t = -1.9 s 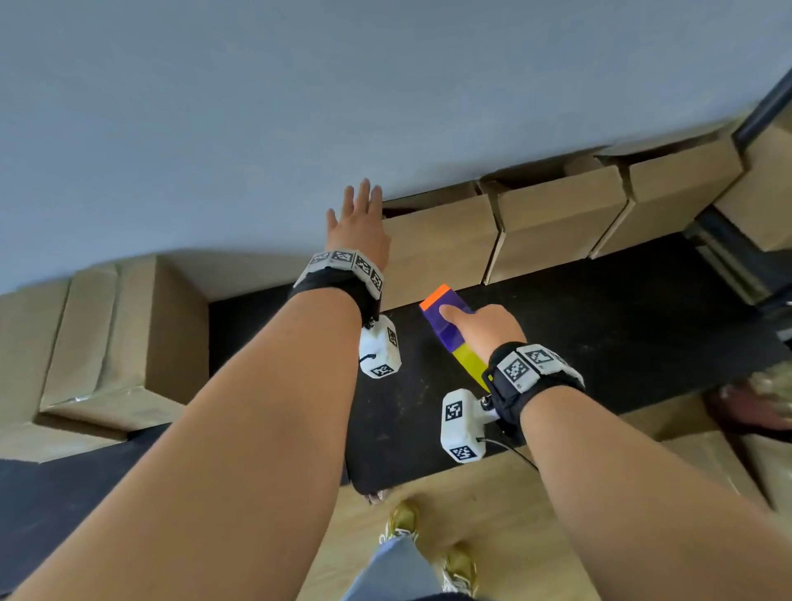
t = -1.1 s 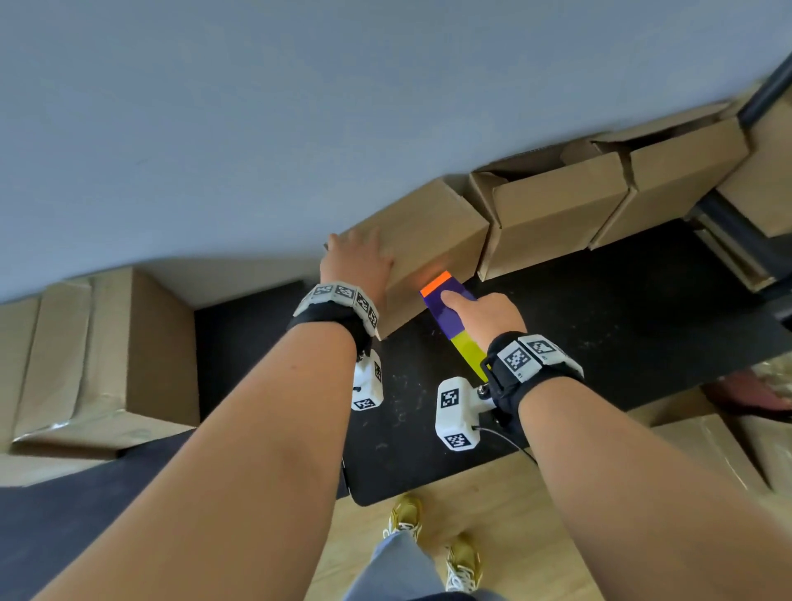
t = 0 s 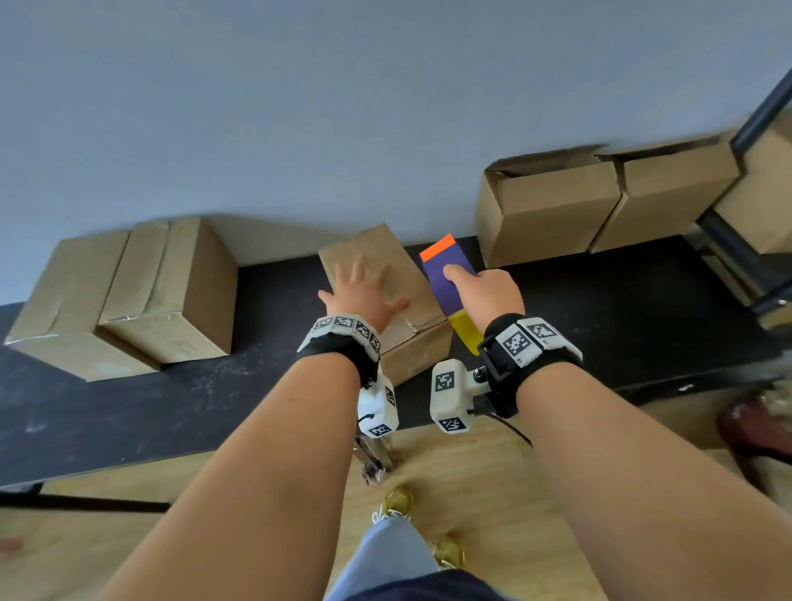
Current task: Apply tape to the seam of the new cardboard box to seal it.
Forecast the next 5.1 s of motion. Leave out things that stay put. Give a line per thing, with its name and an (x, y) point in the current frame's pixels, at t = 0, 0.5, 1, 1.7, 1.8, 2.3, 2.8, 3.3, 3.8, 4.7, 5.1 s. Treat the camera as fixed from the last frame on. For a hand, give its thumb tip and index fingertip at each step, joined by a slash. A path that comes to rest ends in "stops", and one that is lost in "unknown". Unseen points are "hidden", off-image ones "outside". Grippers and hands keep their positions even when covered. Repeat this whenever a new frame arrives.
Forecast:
small brown cardboard box: (390, 301) (402, 314) (400, 324) (385, 326) (385, 326) (385, 326) (385, 326) (385, 326) (385, 326) (375, 322) (378, 324)
purple and orange tape dispenser with yellow roll: (452, 285) (452, 251) (436, 276) (398, 274) (398, 274) (392, 273) (396, 274) (409, 281) (399, 281) stops
left hand: (407, 297)/(385, 268) (394, 302)/(402, 282) (372, 296)/(382, 279) (346, 236)/(360, 267) (346, 247)/(361, 287) (345, 268)/(352, 273) (352, 264)/(354, 263) (349, 255)/(347, 263) (345, 259)/(347, 275) (349, 283)/(365, 277) (340, 300)/(354, 262)
right hand: (448, 269)/(470, 295) (449, 218)/(474, 261) (433, 243)/(452, 269) (392, 245)/(411, 275) (392, 245)/(409, 273) (382, 244)/(403, 271) (388, 245)/(407, 269) (394, 254)/(422, 265) (379, 256)/(407, 266) (376, 258)/(402, 269) (384, 255)/(407, 263)

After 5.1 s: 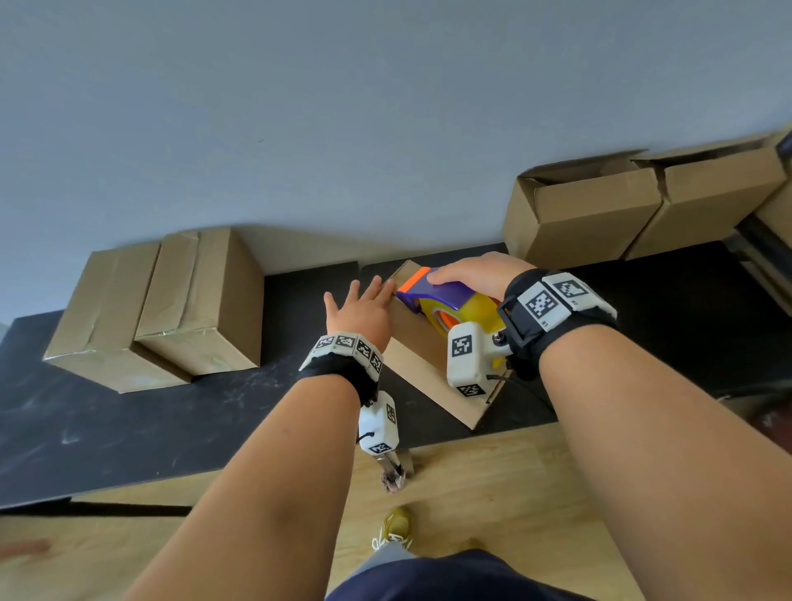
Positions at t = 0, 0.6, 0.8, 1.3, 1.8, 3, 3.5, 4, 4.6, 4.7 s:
small brown cardboard box: (423, 344) (442, 349) (442, 349) (438, 346) (448, 333) (458, 325) stops
purple and orange tape dispenser with yellow roll: (447, 304) (483, 326) (481, 323) (481, 320) (533, 341) (538, 351) (546, 353) (571, 376) (553, 379) (552, 379)
left hand: (376, 314)/(389, 275) (375, 315)/(387, 277) (394, 308)/(397, 282) (402, 305)/(397, 282) (396, 296)/(392, 270) (463, 287)/(468, 262) (466, 285)/(468, 269) (469, 286)/(466, 269) (428, 295)/(403, 271) (429, 294)/(403, 271)
right hand: (430, 274)/(451, 280) (460, 293)/(484, 302) (457, 291)/(483, 301) (461, 291)/(482, 299) (515, 319)/(542, 326) (530, 333)/(543, 349) (539, 332)/(551, 351) (564, 360)/(577, 377) (552, 367)/(565, 389) (552, 368)/(565, 390)

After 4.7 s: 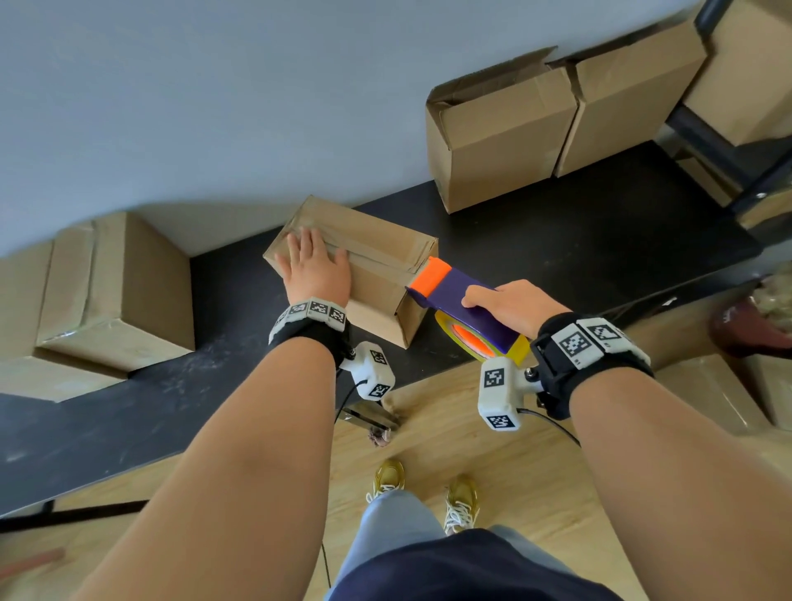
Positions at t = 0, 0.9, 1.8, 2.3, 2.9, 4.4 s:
small brown cardboard box: (355, 270) (353, 269) (378, 262) (362, 264) (363, 273) (358, 263)
purple and orange tape dispenser with yellow roll: (465, 310) (467, 312) (481, 325) (473, 315) (512, 292) (476, 300)
left hand: (337, 246)/(309, 226) (402, 240)/(407, 215) (406, 242)/(406, 218) (405, 308)/(397, 237) (409, 292)/(397, 234) (420, 265)/(394, 234)
right hand: (460, 299)/(482, 319) (455, 296)/(480, 322) (458, 312)/(493, 326) (451, 303)/(495, 316) (494, 277)/(533, 286) (453, 295)/(498, 296)

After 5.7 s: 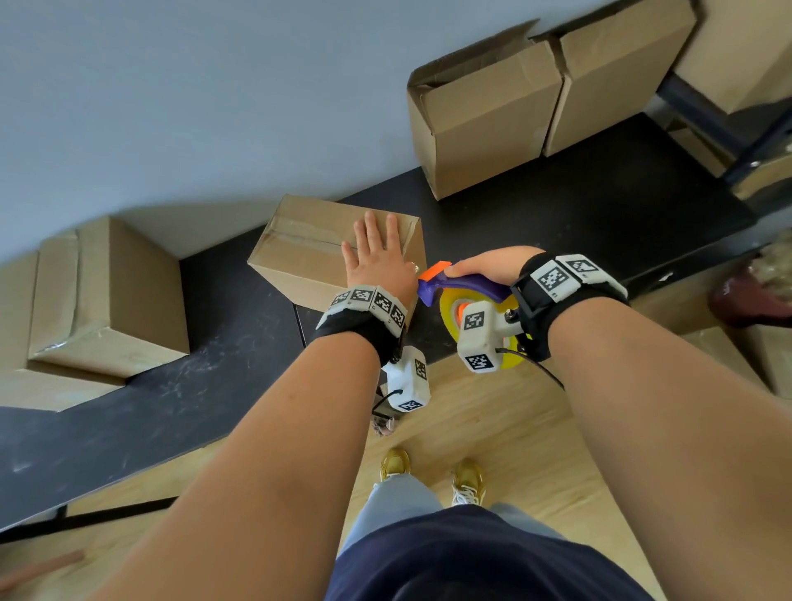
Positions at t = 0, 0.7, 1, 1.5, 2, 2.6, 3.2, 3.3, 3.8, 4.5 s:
small brown cardboard box: (337, 255) (333, 259) (341, 262) (355, 259) (380, 283) (380, 283) (380, 283) (380, 283) (380, 283) (376, 273)
purple and orange tape dispenser with yellow roll: (468, 304) (481, 285) (475, 254) (484, 219) (480, 215) (478, 245) (491, 245) (482, 236) (456, 219) (457, 225)
left hand: (407, 260)/(388, 213) (407, 247)/(376, 212) (358, 256)/(381, 230) (415, 263)/(391, 220) (400, 180)/(420, 218) (414, 205)/(403, 214) (366, 168)/(366, 176) (362, 164)/(365, 172) (369, 164)/(369, 173) (357, 183)/(360, 190)
right hand: (442, 272)/(468, 290) (461, 261)/(499, 278) (462, 227)/(501, 248) (473, 187)/(509, 213) (467, 181)/(496, 215) (461, 215)/(487, 232) (476, 207)/(510, 220) (466, 202)/(504, 217) (438, 191)/(479, 199) (440, 193)/(484, 199)

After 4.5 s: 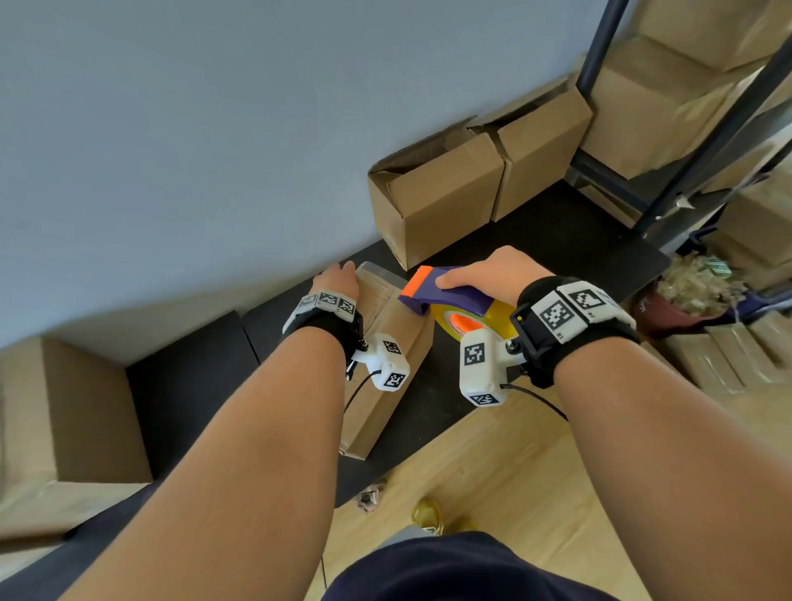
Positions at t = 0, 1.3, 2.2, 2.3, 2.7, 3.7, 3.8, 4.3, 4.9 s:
small brown cardboard box: (371, 357) (366, 354) (358, 350) (359, 350) (359, 351) (359, 349) (357, 349) (354, 344) (361, 353)
purple and orange tape dispenser with yellow roll: (454, 306) (527, 344) (506, 333) (510, 337) (503, 330) (490, 307) (484, 301) (477, 309) (482, 325)
left hand: (338, 268)/(338, 273) (401, 287)/(372, 279) (423, 296)/(370, 271) (423, 296)/(370, 272) (422, 296)/(370, 272) (439, 304)/(370, 271) (438, 304)/(370, 272) (434, 306)/(368, 271) (442, 310)/(405, 294)
right hand: (437, 280)/(472, 278) (501, 321)/(520, 328) (477, 302)/(495, 316) (479, 303)/(490, 322) (476, 303)/(503, 312) (475, 305)/(489, 312) (469, 309)/(485, 309) (459, 344)/(477, 327) (480, 311)/(484, 305)

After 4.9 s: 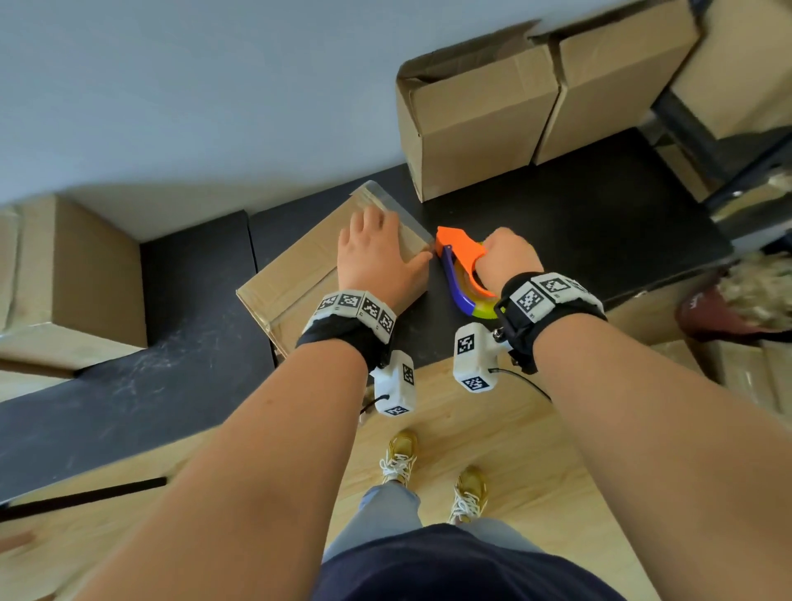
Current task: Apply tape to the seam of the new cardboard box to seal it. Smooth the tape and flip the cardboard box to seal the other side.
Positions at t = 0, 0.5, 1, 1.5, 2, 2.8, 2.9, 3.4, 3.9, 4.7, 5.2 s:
small brown cardboard box: (332, 270) (331, 267) (326, 257) (324, 240) (329, 237) (326, 238) (326, 237) stops
purple and orange tape dispenser with yellow roll: (470, 270) (453, 278) stops
left hand: (430, 245)/(397, 220) (399, 302)/(406, 256) (353, 321)/(379, 276) (280, 304)/(295, 293) (282, 290)/(294, 282) (310, 293)/(303, 297) (306, 294)/(301, 299) (302, 289)/(298, 294) (329, 280)/(300, 286) (290, 298)/(298, 298) (290, 300)/(300, 291)
right hand: (477, 256)/(485, 252) (458, 215)/(437, 202) (416, 231)/(411, 251) (402, 252)/(379, 248) (392, 264)/(384, 255) (361, 268)/(383, 260) (359, 270)/(383, 260) (347, 273)/(377, 248) (367, 274)/(379, 253) (396, 258)/(386, 258) (372, 263)/(381, 258)

